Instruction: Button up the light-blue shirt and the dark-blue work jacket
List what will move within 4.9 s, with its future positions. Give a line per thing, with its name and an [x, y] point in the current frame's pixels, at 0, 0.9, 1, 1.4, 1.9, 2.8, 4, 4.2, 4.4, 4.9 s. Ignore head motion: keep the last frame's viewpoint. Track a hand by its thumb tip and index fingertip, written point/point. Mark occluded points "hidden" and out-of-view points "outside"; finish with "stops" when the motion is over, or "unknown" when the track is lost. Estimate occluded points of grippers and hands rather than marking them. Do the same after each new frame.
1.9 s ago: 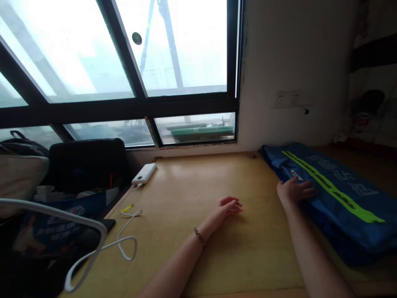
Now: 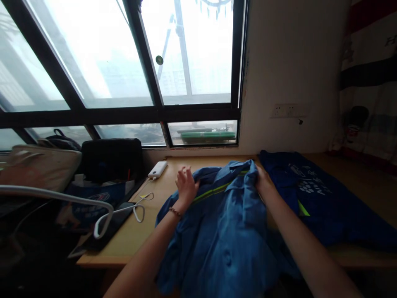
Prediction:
light-blue short-sleeved shirt: [223, 228] [222, 219] [220, 217] [219, 209] [220, 215] stops
left hand: [200, 182]/[195, 174] [221, 186]/[217, 182] [221, 184]/[218, 182] [217, 180]/[216, 182] [214, 182]/[213, 183] [220, 181]/[219, 184] [221, 183]/[217, 188] stops
right hand: [254, 164]/[253, 164] [226, 205]/[230, 200] [225, 197]/[229, 197] [221, 183]/[218, 184] [219, 183]/[218, 182] [223, 183]/[221, 177] [224, 188]/[222, 189] [223, 190]/[221, 189] [221, 189]/[219, 189] [221, 190]/[220, 192]

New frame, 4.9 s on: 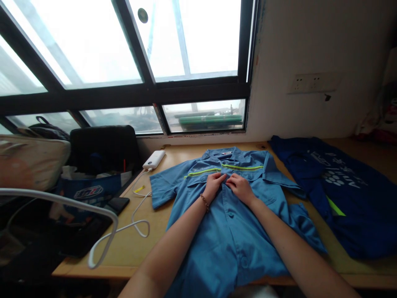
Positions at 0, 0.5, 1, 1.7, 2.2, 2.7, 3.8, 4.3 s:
light-blue short-sleeved shirt: [228, 210] [231, 209] [232, 207] [225, 190] [225, 191] [225, 191] [222, 186] [222, 188]
left hand: [227, 175]/[223, 181] [235, 178]/[233, 176] [239, 196]/[236, 200] [231, 173]/[226, 178] [230, 173]/[224, 179] [233, 174]/[231, 180] [225, 182]/[220, 185] [224, 179]/[222, 183]
right hand: [227, 183]/[227, 185] [239, 177]/[237, 175] [247, 172]/[245, 170] [233, 182]/[229, 181] [230, 181]/[229, 184] [235, 181]/[233, 178] [226, 186]/[222, 187] [224, 189]/[223, 187]

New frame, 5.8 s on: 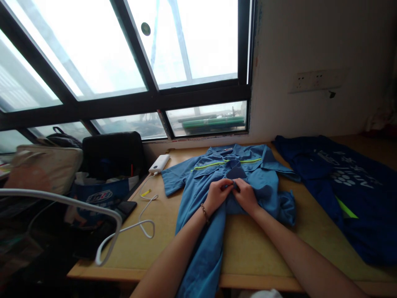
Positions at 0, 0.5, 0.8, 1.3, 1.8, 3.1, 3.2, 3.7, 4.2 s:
light-blue short-sleeved shirt: [225, 190] [226, 189] [226, 190] [226, 190] [226, 189] [236, 204] [237, 204] [171, 138] [166, 167]
left hand: [234, 187]/[234, 184] [237, 192]/[237, 193] [228, 186]/[227, 184] [230, 185]/[227, 185] [230, 184]/[231, 184] [235, 205]/[234, 177] [236, 202]/[234, 178] [166, 140]/[162, 129] [175, 181]/[177, 172]
right hand: [233, 187]/[229, 184] [252, 169]/[255, 169] [231, 187]/[227, 188] [230, 188]/[228, 191] [232, 187]/[227, 180] unknown

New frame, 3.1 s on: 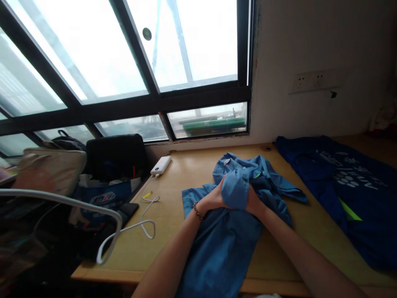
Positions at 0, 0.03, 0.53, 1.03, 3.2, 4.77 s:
light-blue short-sleeved shirt: [236, 207] [236, 207] [171, 141] [167, 169] [178, 166] [178, 166]
dark-blue work jacket with reflective stripe: [347, 190] [347, 190] [347, 190] [347, 190] hidden [282, 229]
left hand: [236, 207]/[234, 178] [236, 204]/[235, 180] [166, 143]/[163, 132] [176, 183]/[178, 174] unknown

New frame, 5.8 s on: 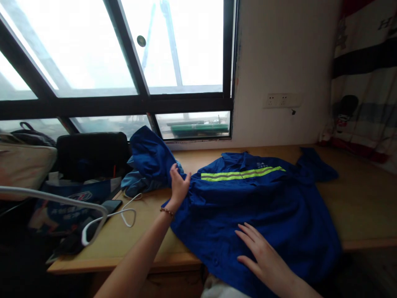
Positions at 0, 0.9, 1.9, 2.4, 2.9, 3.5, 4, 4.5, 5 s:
dark-blue work jacket with reflective stripe: [254, 214] [242, 225] [234, 218] [233, 212] stops
left hand: [189, 171]/[178, 163] [187, 187]/[183, 190] [226, 177]/[226, 173] [226, 172]/[224, 173] stops
right hand: [242, 258]/[236, 232] [270, 281]/[267, 277] [246, 173]/[244, 174] [230, 173]/[227, 174] [229, 174]/[226, 173] [227, 176]/[224, 174] [227, 175]/[225, 176] stops

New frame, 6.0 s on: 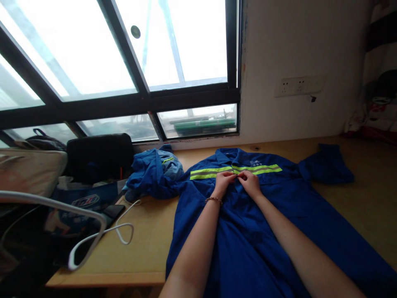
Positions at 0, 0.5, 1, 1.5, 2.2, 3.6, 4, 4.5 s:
left hand: [237, 175]/[235, 175] [239, 177]/[240, 174] [248, 186]/[246, 188] [242, 178]/[237, 182] [242, 176]/[238, 181] [256, 204]/[244, 206] [254, 201]/[243, 204] [243, 193]/[242, 194]
right hand: [239, 177]/[238, 177] [241, 173]/[243, 174] [254, 164]/[256, 165] [243, 179]/[239, 180] [242, 181]/[239, 182] [258, 172]/[260, 171] [254, 177]/[252, 173] [237, 192]/[232, 191]

